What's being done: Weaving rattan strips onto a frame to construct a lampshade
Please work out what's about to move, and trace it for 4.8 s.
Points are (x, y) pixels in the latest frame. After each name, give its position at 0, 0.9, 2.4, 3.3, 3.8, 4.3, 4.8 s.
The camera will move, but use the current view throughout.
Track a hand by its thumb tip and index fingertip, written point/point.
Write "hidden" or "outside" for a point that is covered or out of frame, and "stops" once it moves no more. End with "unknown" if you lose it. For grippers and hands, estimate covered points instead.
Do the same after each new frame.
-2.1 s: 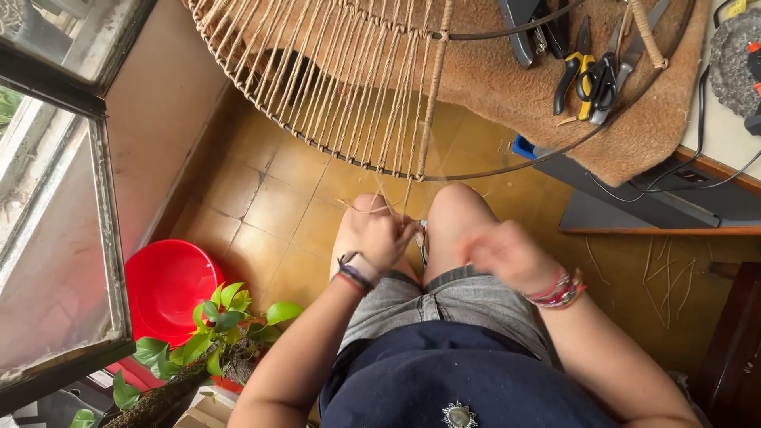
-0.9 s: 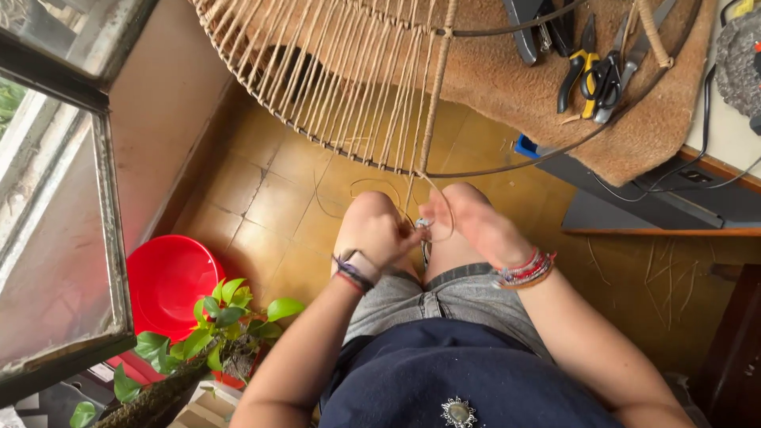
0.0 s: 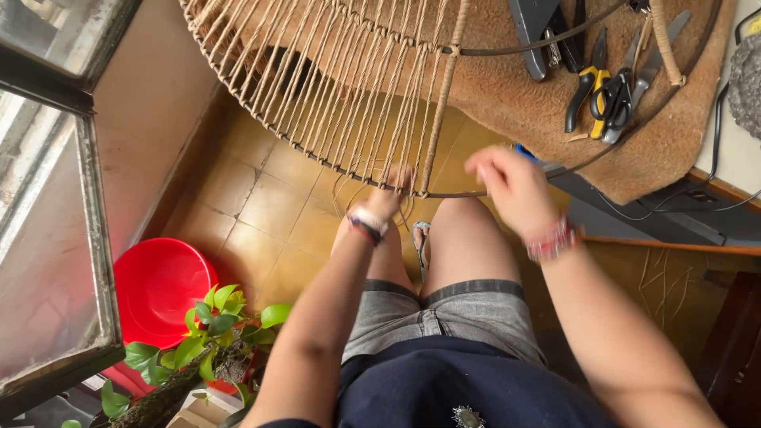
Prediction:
long tan rattan strip: (402, 196) (449, 31) (463, 121) (475, 141) (464, 117) (450, 140) (419, 168)
left hand: (412, 185)/(412, 202) (451, 25)/(452, 14) (443, 186)/(412, 173) (446, 175)/(424, 176) (449, 194)/(418, 184) (445, 188)/(424, 174) (418, 181)/(428, 154)
right hand: (471, 165)/(463, 170) outside/(463, 3) (458, 127)/(431, 135) (471, 165)/(451, 160) (519, 111)/(480, 104) (531, 83)/(474, 77) (463, 113)/(452, 96)

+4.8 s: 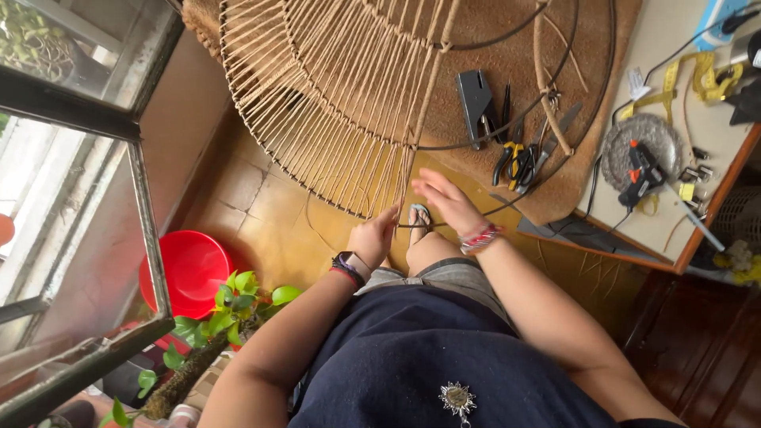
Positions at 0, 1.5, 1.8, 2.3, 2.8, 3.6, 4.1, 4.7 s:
long tan rattan strip: (396, 214) (438, 109) (441, 68) (444, 35) (467, 144) (414, 207) (413, 208) (444, 179)
left hand: (395, 223)/(402, 205) (426, 192)/(425, 177) (451, 79)/(447, 68) (461, 28)/(455, 35) (445, 195)/(432, 202) (424, 181)/(426, 187) (413, 175)/(423, 194) (410, 178)/(422, 188)
right hand: (422, 189)/(417, 172) (473, 72)/(455, 70) (454, 68)/(437, 56) (451, 81)/(440, 49) (482, 47)/(449, 79) (423, 243)/(424, 255) (431, 257)/(436, 264) (455, 192)/(453, 206)

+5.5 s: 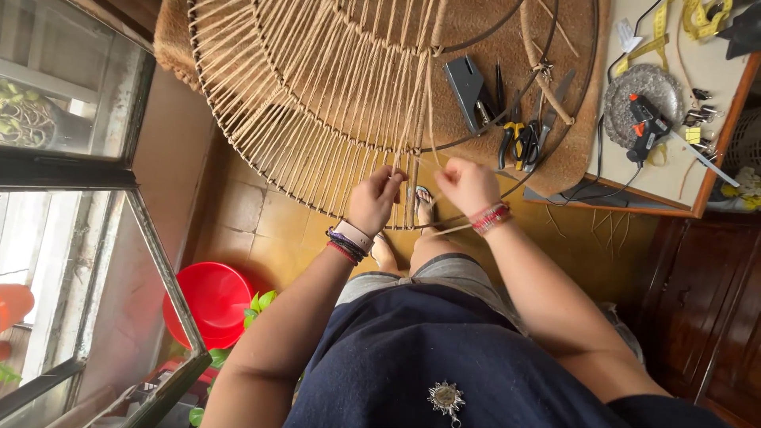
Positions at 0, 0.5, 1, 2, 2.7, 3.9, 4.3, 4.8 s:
long tan rattan strip: (436, 169) (417, 187) (415, 197) (471, 70) (460, 30) (474, 56) (467, 59) (490, 86)
left hand: (400, 177)/(408, 179) (406, 167)/(411, 196) (403, 167)/(407, 196) (406, 168)/(401, 146) (438, 80)/(446, 76) (420, 177)/(420, 161) (426, 172)/(415, 176) (488, 134)/(485, 157)
right hand: (432, 179)/(442, 185) (432, 188)/(427, 173) (428, 192)/(430, 190) (485, 73)/(462, 94) outside (474, 50)/(470, 74) (475, 57)/(472, 83) (494, 79)/(469, 92)

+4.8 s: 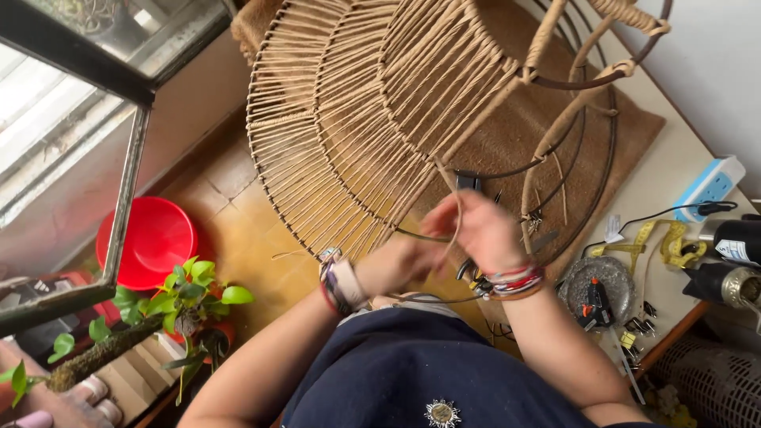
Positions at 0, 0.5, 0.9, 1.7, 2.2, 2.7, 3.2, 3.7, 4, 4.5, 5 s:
long tan rattan strip: (457, 220) (437, 254) (389, 301) (419, 189) (422, 185) (477, 123) (466, 56) (495, 37) outside (478, 218) (413, 223)
left hand: (435, 256)/(425, 272) (389, 282)/(400, 275) (387, 217)/(392, 197) (390, 225)/(406, 203) (395, 215)/(404, 201) (492, 83)/(489, 51) (495, 46)/(482, 30) (533, 23)/(517, 20) (559, 22)/(532, 26) (403, 245)/(396, 239) (390, 213)/(380, 241)
right hand: (461, 217)/(437, 215) (437, 250)/(433, 271) (403, 298)/(404, 289) (430, 182)/(423, 183) (413, 188)/(409, 183) (472, 117)/(477, 135) (440, 86)/(445, 89) (437, 155)/(434, 141) (477, 170)/(452, 162) (491, 179)/(445, 193) (377, 270)/(382, 261)

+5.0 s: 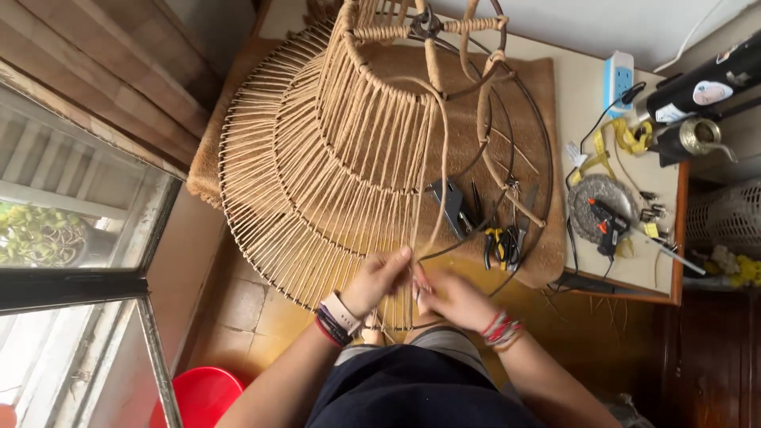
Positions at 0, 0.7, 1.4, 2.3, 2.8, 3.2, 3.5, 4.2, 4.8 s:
long tan rattan strip: (428, 244) (415, 274) (429, 250) (429, 258) (414, 263) (427, 168) (422, 150) (424, 156) (436, 58)
left hand: (408, 246)/(414, 274) (417, 261)/(431, 276) (429, 275)/(412, 256) (429, 265)/(415, 244) (420, 249)/(407, 211) (402, 224)/(423, 174) (410, 225)/(418, 171) (417, 203)/(418, 172) (451, 65)/(448, 58)
right hand: (425, 299)/(423, 289) (434, 306)/(437, 310) (449, 278)/(438, 269) (460, 284)/(446, 277) (466, 277)/(456, 266) (433, 166)/(435, 145) (414, 146)/(429, 145) (423, 149)/(417, 155) (455, 57)/(447, 55)

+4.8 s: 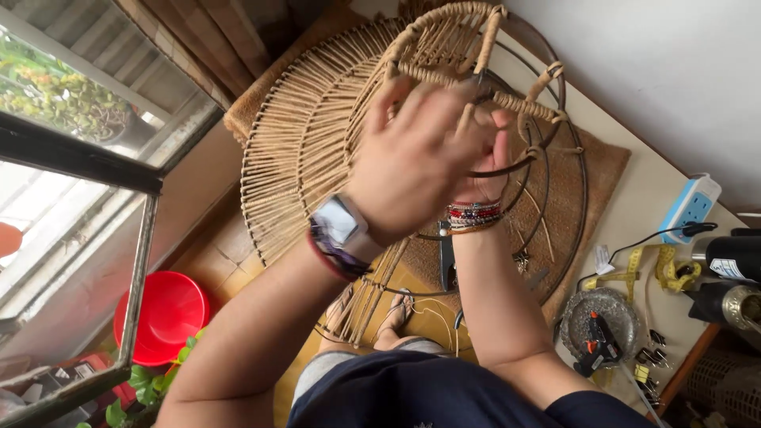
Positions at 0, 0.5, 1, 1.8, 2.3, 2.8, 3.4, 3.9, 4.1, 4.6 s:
long tan rattan strip: (470, 125) (477, 199) (457, 292) (409, 302) (377, 300) (411, 345) (435, 353) (416, 288) (423, 284) (423, 284)
left hand: (464, 149)/(466, 139) (467, 227)/(461, 217) (423, 301)/(425, 301) (403, 373)/(396, 388) (414, 418)/(426, 400) (439, 400)/(465, 372) (419, 374)/(432, 417) (415, 335)/(436, 324) (377, 246)/(368, 211) (414, 215)/(376, 153)
right hand: (499, 126)/(493, 120) (451, 202)/(449, 198) (469, 285)/(449, 308) (437, 375)/(418, 359) (437, 410)/(425, 405) (437, 394)/(432, 395) (459, 413)/(450, 398) (458, 413)/(458, 411) (453, 316)/(461, 292) (416, 216)/(440, 230)

